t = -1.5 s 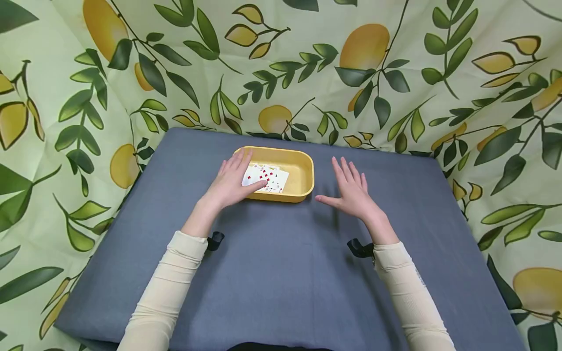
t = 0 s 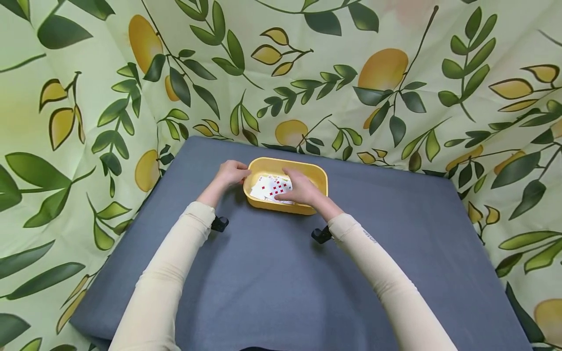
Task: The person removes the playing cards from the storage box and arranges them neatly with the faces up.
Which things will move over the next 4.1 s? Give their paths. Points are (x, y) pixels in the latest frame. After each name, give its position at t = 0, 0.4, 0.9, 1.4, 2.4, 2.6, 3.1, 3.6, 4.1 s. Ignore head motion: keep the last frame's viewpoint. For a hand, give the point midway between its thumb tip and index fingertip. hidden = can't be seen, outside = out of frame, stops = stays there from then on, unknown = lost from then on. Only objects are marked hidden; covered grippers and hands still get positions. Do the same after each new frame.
nine of diamonds playing card: (280, 189) (278, 188) (277, 188) (277, 189) (280, 184) (282, 185) (281, 190) (283, 185) (306, 178)
right hand: (280, 182) (278, 186) (278, 189) (278, 189) (282, 183) (284, 184) (283, 186) (285, 183) (308, 176)

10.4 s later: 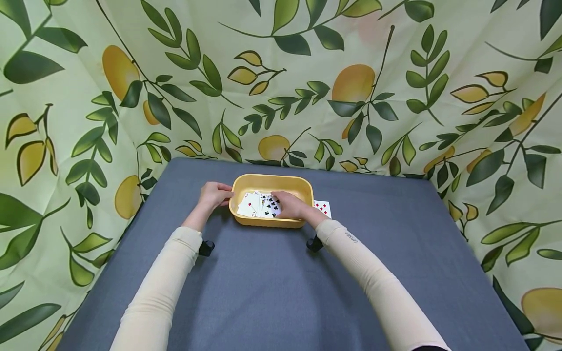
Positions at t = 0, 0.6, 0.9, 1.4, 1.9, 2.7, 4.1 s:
nine of spades playing card: (270, 206) (271, 206) (274, 204) (290, 194) (322, 194) (347, 212) (344, 212)
right hand: (273, 206) (273, 205) (275, 204) (292, 197) (324, 196) (350, 214) (352, 209)

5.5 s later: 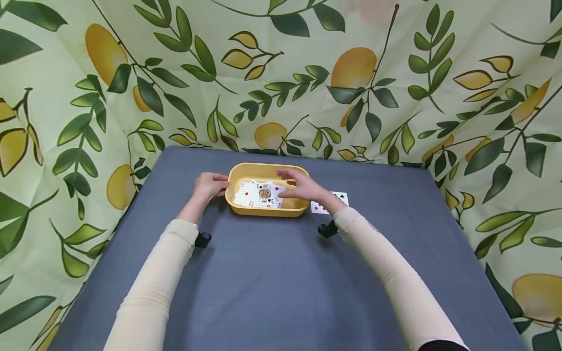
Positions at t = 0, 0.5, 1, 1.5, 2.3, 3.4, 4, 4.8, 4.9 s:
queen of spades playing card: (265, 194) (265, 194) (265, 194) (266, 195) (276, 188) (319, 185) (347, 192) (362, 201) (364, 203)
right hand: (280, 183) (270, 193) (271, 193) (271, 193) (284, 187) (329, 185) (357, 192) unknown

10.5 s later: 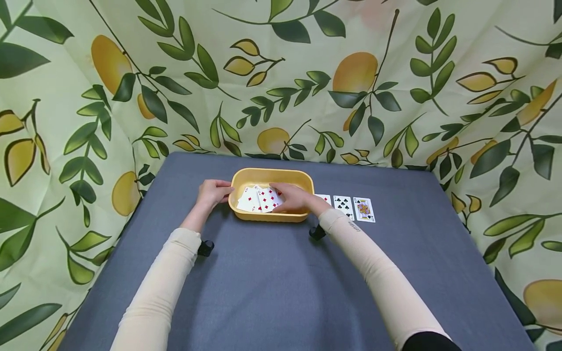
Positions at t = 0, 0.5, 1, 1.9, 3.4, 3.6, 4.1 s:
seven of diamonds playing card: (270, 199) (276, 192) (297, 186) (344, 191) (385, 211) stops
right hand: (272, 198) (281, 191) (302, 185) (352, 191) (394, 210) unknown

